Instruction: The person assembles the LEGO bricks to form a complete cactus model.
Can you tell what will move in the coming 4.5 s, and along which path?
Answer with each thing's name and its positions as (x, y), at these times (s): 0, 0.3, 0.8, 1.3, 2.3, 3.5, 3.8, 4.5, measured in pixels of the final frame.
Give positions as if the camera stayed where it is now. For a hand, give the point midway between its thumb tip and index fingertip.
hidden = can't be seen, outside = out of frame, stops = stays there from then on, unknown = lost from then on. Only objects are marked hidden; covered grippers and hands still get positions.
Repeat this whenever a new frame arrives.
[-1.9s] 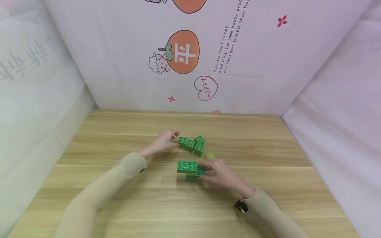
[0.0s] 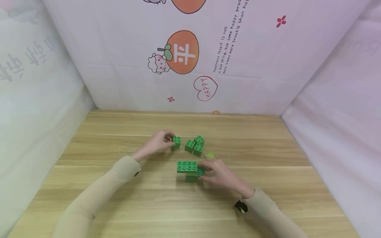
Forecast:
green 2x2 brick: (177, 142) (176, 141) (177, 147) (176, 149) (176, 159) stops
left hand: (181, 141) (180, 141) (180, 146) (179, 149) (179, 159) (182, 162) stops

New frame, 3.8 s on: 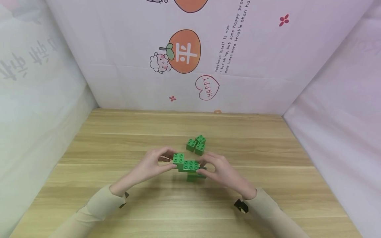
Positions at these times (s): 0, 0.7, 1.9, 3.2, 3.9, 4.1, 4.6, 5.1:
left hand: (183, 161) (185, 161) (185, 162) (193, 169) (193, 169) (192, 168) (190, 166) (189, 164)
right hand: (201, 167) (202, 168) (202, 169) (208, 160) (218, 156) (218, 157) (217, 160) (217, 161)

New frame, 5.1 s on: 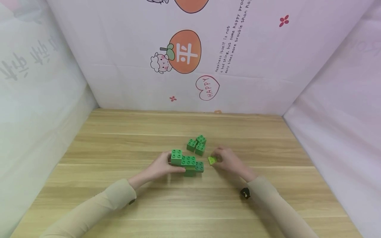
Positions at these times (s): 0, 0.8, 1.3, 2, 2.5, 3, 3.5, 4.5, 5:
lime green LEGO piece: (212, 160) (208, 160) (204, 164) stops
right hand: (218, 161) (213, 163) (209, 166) stops

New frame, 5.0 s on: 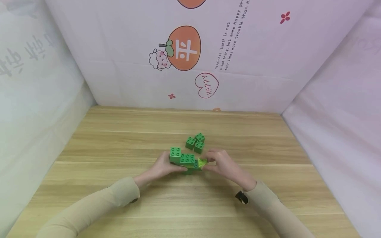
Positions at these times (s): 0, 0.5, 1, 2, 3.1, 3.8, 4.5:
green 2x2 brick: (199, 147) (199, 147) (199, 147) (199, 147) (203, 150) (207, 151) (209, 155)
right hand: (206, 165) (207, 164) (207, 162) (208, 147) (211, 150) (215, 151) (218, 154)

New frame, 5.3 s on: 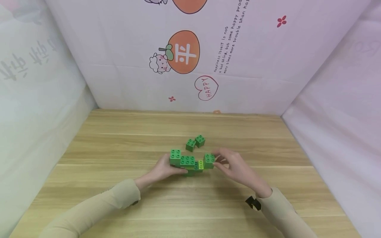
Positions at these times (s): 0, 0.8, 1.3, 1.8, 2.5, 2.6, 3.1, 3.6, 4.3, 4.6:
right hand: (217, 160) (217, 161) (217, 162) (216, 162) (216, 161) (216, 161) (216, 161) (217, 161) (216, 144) (214, 141)

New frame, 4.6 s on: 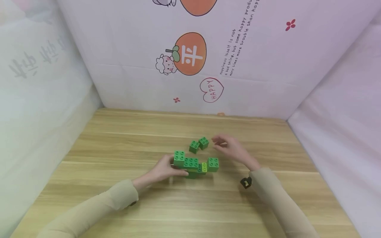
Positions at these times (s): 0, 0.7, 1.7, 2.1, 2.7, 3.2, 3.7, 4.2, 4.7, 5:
green 2x2 brick: (204, 143) (203, 143) (208, 147) (209, 145) (206, 145) (202, 151) (198, 155) (195, 158) stops
right hand: (218, 144) (212, 141) (216, 146) (217, 145) (215, 145) (211, 150) (206, 155) (203, 157) stops

